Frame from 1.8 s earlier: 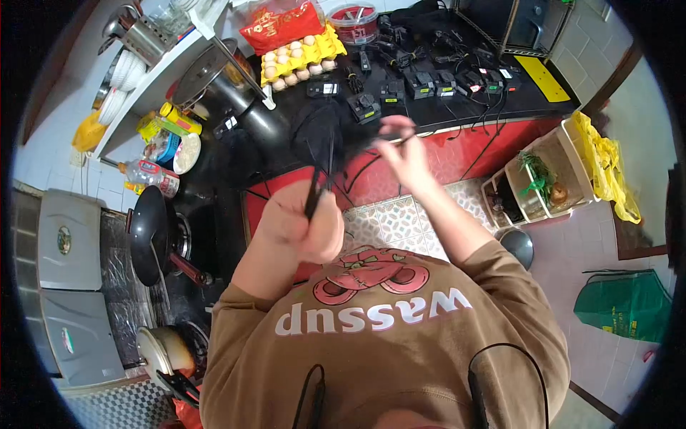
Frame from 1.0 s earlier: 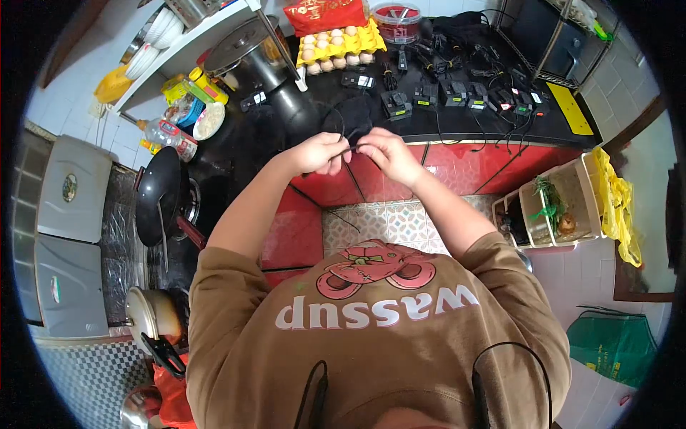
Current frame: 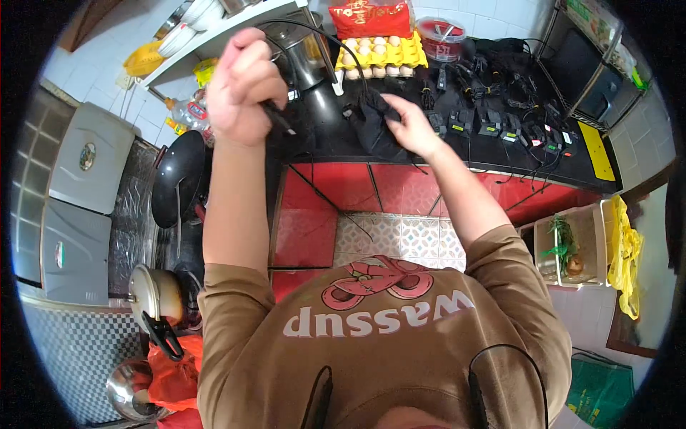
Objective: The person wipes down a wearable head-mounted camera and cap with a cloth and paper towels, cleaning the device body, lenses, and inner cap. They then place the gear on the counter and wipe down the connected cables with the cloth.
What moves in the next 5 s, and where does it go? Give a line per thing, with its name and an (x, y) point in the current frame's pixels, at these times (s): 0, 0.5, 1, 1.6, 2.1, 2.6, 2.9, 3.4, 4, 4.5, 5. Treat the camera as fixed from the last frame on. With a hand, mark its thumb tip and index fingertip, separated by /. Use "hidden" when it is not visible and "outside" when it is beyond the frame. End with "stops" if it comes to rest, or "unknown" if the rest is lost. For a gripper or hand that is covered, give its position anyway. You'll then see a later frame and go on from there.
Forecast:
black cap with mounted camera: (375, 127) (385, 214) (399, 244) (409, 243) (419, 245) (419, 259) (425, 269) (424, 265) (414, 245) (413, 236) (413, 232)
black camera cable: (322, 34) (329, 117) (354, 166) (379, 120) (360, 163) (374, 193) (373, 216) hidden hidden hidden hidden
left hand: (235, 34)/(231, 45) (249, 18)/(248, 23) (362, 110)/(367, 117) (394, 188)/(395, 189) (390, 249)/(402, 229) (357, 264)/(406, 249) (372, 290)/(436, 294) (376, 282)/(437, 287) (376, 244)/(402, 227) (363, 248)/(399, 228) (357, 252)/(412, 233)
right hand: (380, 121)/(374, 95) (359, 174)/(353, 165) (376, 227)/(374, 214) (395, 231)/(396, 198) (428, 234)/(436, 195) (462, 214)/(459, 197) (438, 192)/(413, 189) (435, 194)/(413, 200) (447, 187)/(430, 192) (452, 176)/(435, 176) (444, 162)/(424, 168)

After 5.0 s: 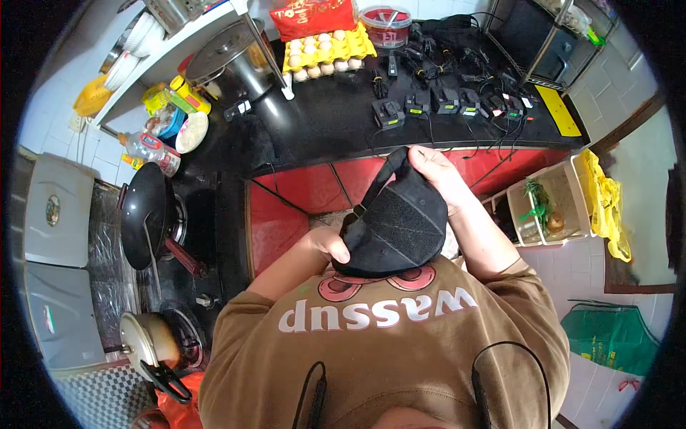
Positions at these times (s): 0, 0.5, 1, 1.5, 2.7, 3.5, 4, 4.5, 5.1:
black cap with mounted camera: (394, 225) (382, 223) (387, 216) (379, 201) (510, 29) (467, 18) (473, 24) (475, 28) (464, 27)
left hand: (342, 256)/(392, 226) (338, 200)/(401, 191) (332, 206)/(390, 196) (330, 163)/(378, 162) (507, 49)/(518, 50) (479, 26)/(478, 26) (478, 35)/(464, 21) (482, 31)/(461, 16) (482, 49)/(469, 37)
right hand: (413, 149)/(393, 158) (392, 153)/(385, 165) (429, 159)/(399, 161) (417, 201)/(402, 183) (520, 21)/(497, 17) (477, 31)/(470, 33) (486, 32)/(487, 25) (491, 32)/(488, 25) (483, 26)/(480, 15)

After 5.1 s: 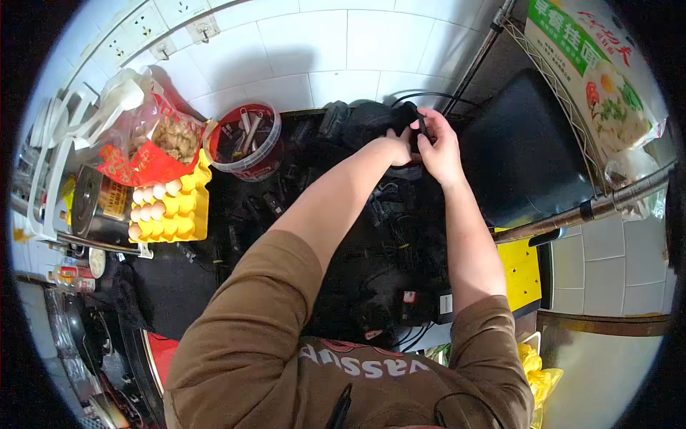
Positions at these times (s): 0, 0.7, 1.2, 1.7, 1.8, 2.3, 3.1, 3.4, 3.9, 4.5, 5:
black cap with mounted camera: (386, 129) (293, 190) hidden hidden hidden hidden hidden hidden hidden hidden hidden
left hand: (420, 160)/(407, 128) (325, 305)/(328, 260) outside outside outside outside unknown
right hand: (418, 137)/(420, 109) (336, 238)/(336, 197) unknown

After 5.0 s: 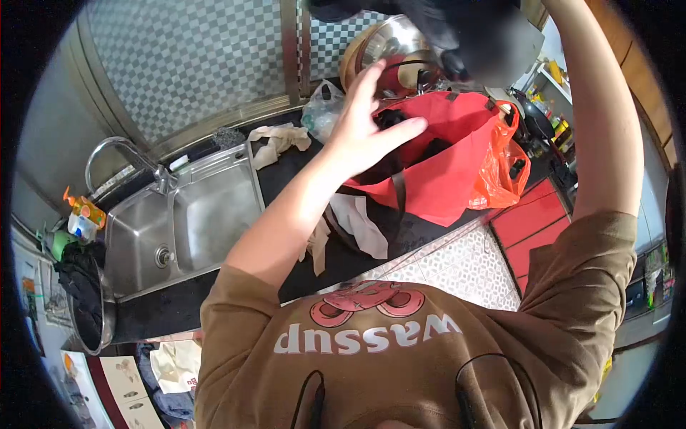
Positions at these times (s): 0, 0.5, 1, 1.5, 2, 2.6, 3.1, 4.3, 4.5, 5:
black cap with mounted camera: (450, 24) (521, 17) (561, 20) (337, 102) (281, 186) (328, 163) (315, 192) stops
long black camera cable: (407, 66) (239, 140) (177, 186) hidden (170, 329) (211, 319) (216, 308) (331, 343) (352, 338) (327, 336)
beige cleaning cloth: (316, 242) (316, 242) (316, 242) (316, 242) (316, 242) (316, 242) (296, 234) (376, 382) (393, 384) (409, 338)

